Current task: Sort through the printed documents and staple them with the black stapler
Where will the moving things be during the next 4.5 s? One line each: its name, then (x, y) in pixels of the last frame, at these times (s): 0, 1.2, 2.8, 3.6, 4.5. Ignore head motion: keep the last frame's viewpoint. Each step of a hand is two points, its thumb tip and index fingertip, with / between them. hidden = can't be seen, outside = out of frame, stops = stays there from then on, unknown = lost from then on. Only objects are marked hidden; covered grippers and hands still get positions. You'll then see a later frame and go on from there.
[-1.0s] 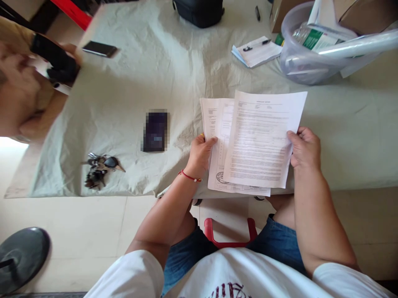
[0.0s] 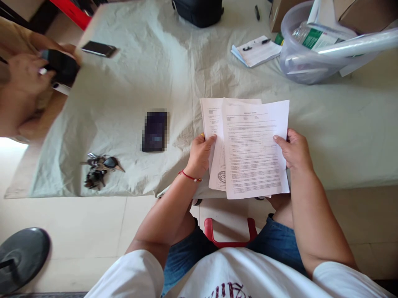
right hand: (272, 137)/(278, 135) (277, 135)/(281, 133) (285, 130)/(289, 126) (274, 134)/(279, 129) (270, 134)/(275, 130)

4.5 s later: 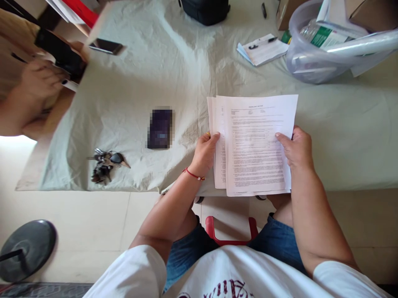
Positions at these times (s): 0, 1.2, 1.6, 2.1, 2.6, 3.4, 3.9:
right hand: (275, 133)/(279, 130) (278, 132)/(285, 130) (279, 133)/(286, 131) (283, 133)/(290, 130) (287, 131)/(292, 130) (278, 132)/(285, 131) (273, 135)/(280, 132)

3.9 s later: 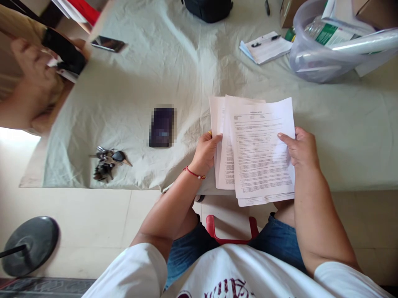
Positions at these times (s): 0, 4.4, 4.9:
left hand: (226, 134)/(223, 134) (228, 135)/(221, 140) (227, 136)/(222, 142)
right hand: (275, 134)/(283, 131) (308, 115)/(301, 117) (292, 123)/(296, 119)

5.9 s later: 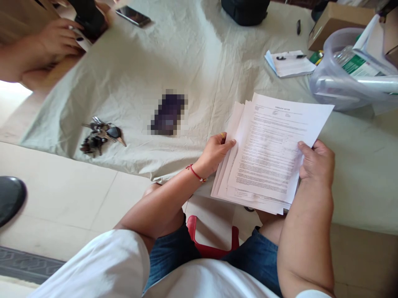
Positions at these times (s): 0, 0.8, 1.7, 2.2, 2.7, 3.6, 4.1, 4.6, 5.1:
left hand: (238, 141)/(234, 143) (235, 139)/(234, 140) (232, 138)/(230, 133) (229, 137)/(221, 119) (228, 141)/(220, 114) (232, 131)/(230, 141) (234, 138)/(228, 142) (236, 137)/(226, 140) (231, 133)/(227, 142)
right hand: (297, 142)/(300, 138) (298, 143)/(302, 140) (300, 143)/(304, 139) (299, 143)/(303, 137) (298, 142)/(301, 137) (297, 142)/(301, 137) (296, 143)/(301, 139) (309, 144)/(313, 141) (305, 143)/(309, 140)

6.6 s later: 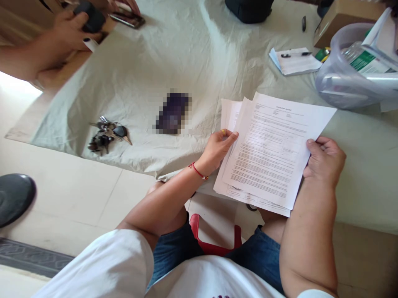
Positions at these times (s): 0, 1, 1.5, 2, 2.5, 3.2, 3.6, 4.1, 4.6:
stack of printed documents: (268, 153) (264, 152) (263, 153) (263, 152) (261, 153) (261, 154) (259, 154) (256, 148) (260, 148)
left hand: (242, 131)/(233, 141) (235, 134)/(228, 139) stops
right hand: (307, 141)/(312, 138) (306, 141)/(310, 142) (302, 141)/(306, 142) (303, 141)/(306, 142) (298, 140)/(303, 143) (295, 139)/(300, 142) (292, 139)/(298, 142) (284, 142)/(289, 142) (286, 141)/(291, 140)

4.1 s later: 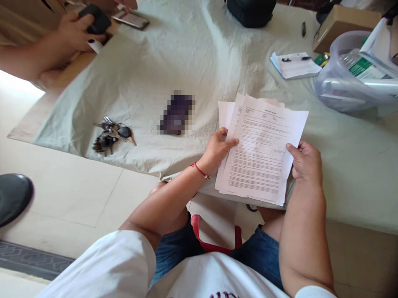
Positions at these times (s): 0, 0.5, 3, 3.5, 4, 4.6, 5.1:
right hand: (285, 143)/(290, 144) (287, 143)/(292, 142) (294, 139)/(299, 142) (287, 142)/(294, 139) (277, 141)/(283, 139) (274, 146)/(278, 141) (280, 142)/(283, 137)

